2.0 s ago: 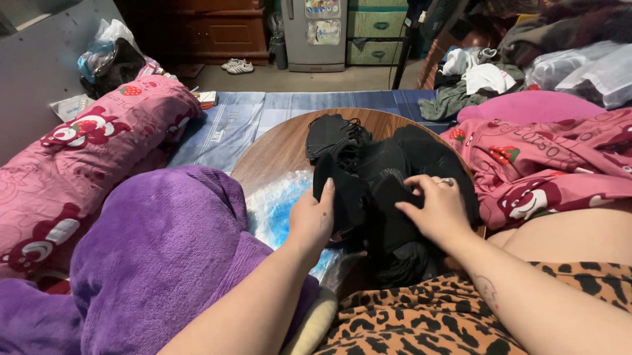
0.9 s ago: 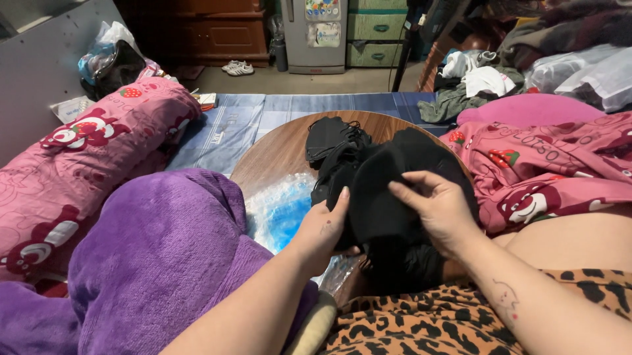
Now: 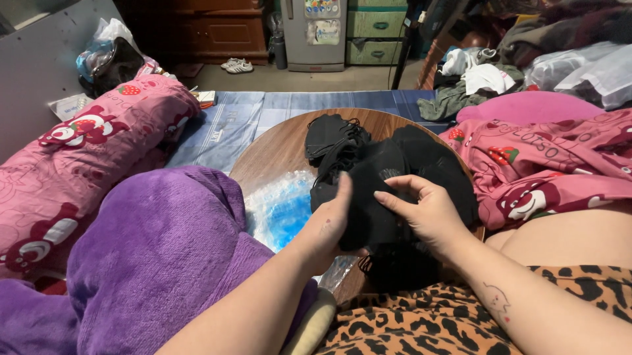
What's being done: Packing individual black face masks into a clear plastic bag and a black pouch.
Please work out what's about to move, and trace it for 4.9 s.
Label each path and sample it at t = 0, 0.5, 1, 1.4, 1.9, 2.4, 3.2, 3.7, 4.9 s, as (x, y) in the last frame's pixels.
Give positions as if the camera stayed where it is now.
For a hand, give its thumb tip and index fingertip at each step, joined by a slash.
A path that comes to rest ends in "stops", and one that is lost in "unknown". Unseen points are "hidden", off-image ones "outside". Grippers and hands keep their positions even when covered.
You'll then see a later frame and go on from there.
stack of black face masks: (363, 211) (368, 210) (371, 217) (372, 219) (346, 199) (334, 191) (325, 190) (332, 192) (359, 209)
black face mask: hidden hidden hidden hidden hidden (388, 201) (390, 205) (411, 185) (373, 201)
left hand: (352, 165)/(364, 197) (375, 196)/(372, 212) (377, 209)/(368, 227) (382, 210)/(371, 230) (338, 176)/(343, 199) (317, 165)/(321, 183) (304, 170)/(312, 188) (316, 174)/(320, 191) (337, 167)/(367, 201)
right hand: (379, 194)/(385, 182) (375, 197)/(382, 174) (373, 190)/(370, 158) (371, 191)/(361, 178) (380, 204)/(384, 173) (383, 210)/(389, 183) (398, 212)/(410, 191) (417, 180)/(435, 176) (376, 191)/(379, 162)

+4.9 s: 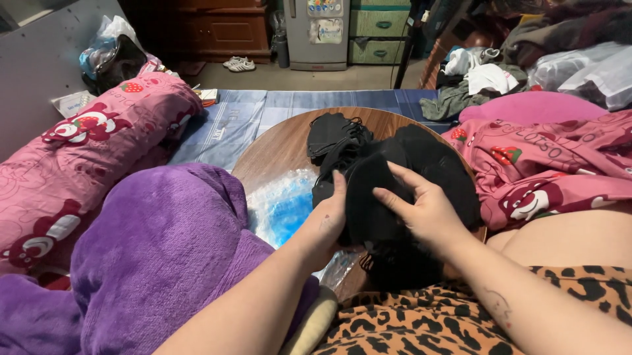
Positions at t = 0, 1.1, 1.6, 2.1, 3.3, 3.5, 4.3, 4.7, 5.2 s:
stack of black face masks: (361, 207) (371, 207) (373, 214) (374, 216) (330, 189) (337, 189) stops
black face mask: hidden hidden hidden hidden (393, 206) (393, 206) (405, 197) (412, 190) (419, 175)
left hand: (340, 165)/(370, 200) (377, 195)/(373, 209) (378, 202)/(371, 223) (381, 205)/(374, 228) (314, 169)/(320, 187) (322, 175)/(327, 192) (328, 177)/(331, 193) (329, 178)/(327, 188) (328, 175)/(325, 184)
right hand: (379, 189)/(382, 161) (390, 177)/(391, 168) (383, 183)/(382, 159) (381, 194)/(372, 170) (394, 222)/(409, 179) (395, 220)/(414, 178) (413, 195)/(430, 188) (421, 180)/(437, 177) (441, 163)/(453, 166)

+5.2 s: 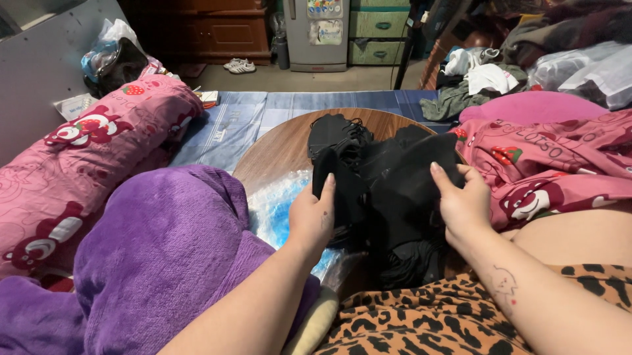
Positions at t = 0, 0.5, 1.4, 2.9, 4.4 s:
stack of black face masks: (340, 192) (345, 194) (363, 206) (374, 214) (339, 188)
black face mask: (417, 176) (401, 184) (376, 200) hidden hidden
left hand: (327, 175)/(323, 184) (342, 178)/(344, 196) (336, 165)/(362, 200) (383, 210)/(373, 223) (324, 169)/(331, 192)
right hand: (439, 163)/(451, 166) (407, 170)/(412, 173) (374, 199)/(379, 195) (380, 182)/(370, 165) (390, 219)/(406, 183)

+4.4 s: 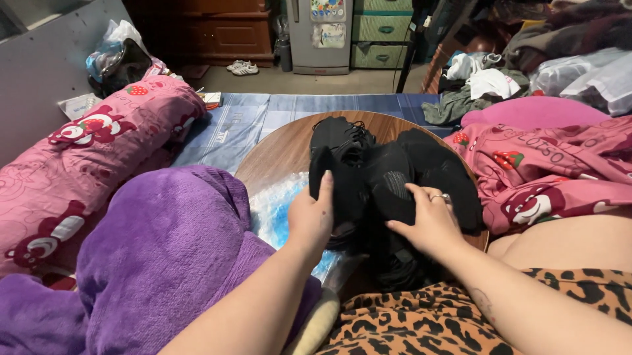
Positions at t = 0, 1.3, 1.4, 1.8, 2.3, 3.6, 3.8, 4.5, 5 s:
stack of black face masks: (341, 191) (346, 193) (348, 194) (355, 193) (360, 213) (371, 209) (370, 210) (368, 210) (374, 219)
black face mask: (395, 205) (412, 189) (414, 186) (428, 166) (378, 197) (373, 206) hidden hidden hidden
left hand: (326, 172)/(333, 195) (338, 178)/(341, 202) (339, 179)/(342, 203) (347, 179)/(350, 203) (371, 197)/(375, 218) (374, 181)/(374, 204) (377, 193)/(375, 212) (381, 193)/(375, 213) (388, 220)/(376, 227)
right hand: (391, 223)/(408, 186) (425, 174)/(434, 171) (434, 167)/(443, 165) (445, 158)/(446, 168) (391, 179)/(395, 179) (379, 195)/(381, 173) (377, 195)/(381, 172) (380, 196)/(380, 180) (374, 192)/(367, 174)

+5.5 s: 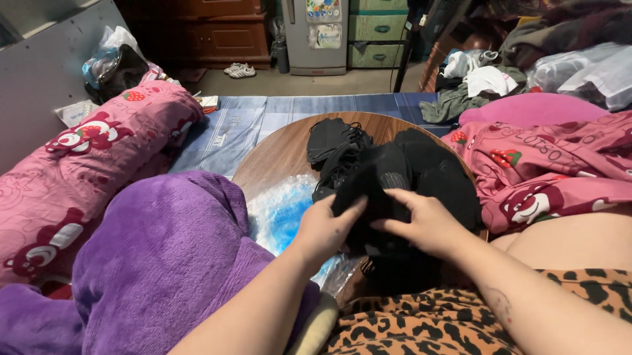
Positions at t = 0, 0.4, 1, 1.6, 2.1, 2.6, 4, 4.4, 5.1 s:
stack of black face masks: (363, 209) (354, 197) (378, 219) (381, 210) stops
clear plastic bag: hidden hidden hidden hidden hidden hidden (295, 219) (293, 219) (278, 169)
left hand: (371, 200)/(360, 212) (351, 185)/(346, 204) (384, 226)/(371, 232) (298, 225)/(288, 229) (290, 225)/(284, 232) (280, 224)/(272, 229) (283, 210)/(284, 221) (283, 221)/(281, 227) (272, 178)/(274, 161)
right hand: (373, 224)/(374, 190) (382, 216)/(383, 195) (369, 204)/(368, 210) (385, 187)/(387, 192) (380, 193)/(382, 196) (380, 195)/(381, 196) (374, 202)/(376, 199) (375, 203)/(377, 199) (376, 197)/(379, 197)

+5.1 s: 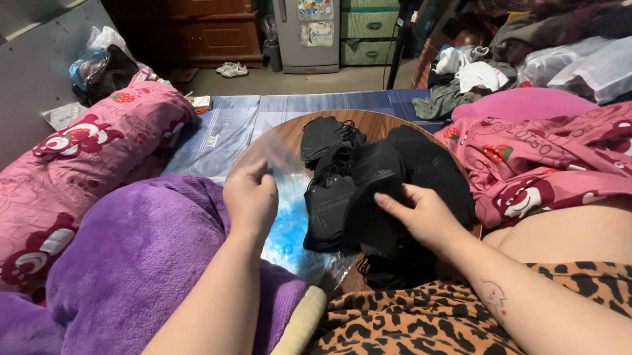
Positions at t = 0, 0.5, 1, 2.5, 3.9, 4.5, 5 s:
stack of black face masks: (375, 212) (377, 205) (381, 218) (375, 217) (370, 217) (359, 231) (360, 231)
clear plastic bag: (272, 170) (308, 176) (335, 189) (338, 196) (280, 158) (353, 189) (353, 190)
left hand: (265, 180)/(267, 162) (292, 189)/(288, 173) (345, 214)/(359, 189) (287, 178)/(290, 183) (278, 152)/(291, 149) (344, 193)/(350, 200) (347, 194)/(353, 201)
right hand: (370, 196)/(373, 196) (389, 177)/(371, 186) (382, 188)/(371, 202) (375, 195)/(375, 206) (366, 205)/(367, 198) (357, 232)/(351, 204) (359, 229)/(353, 207)

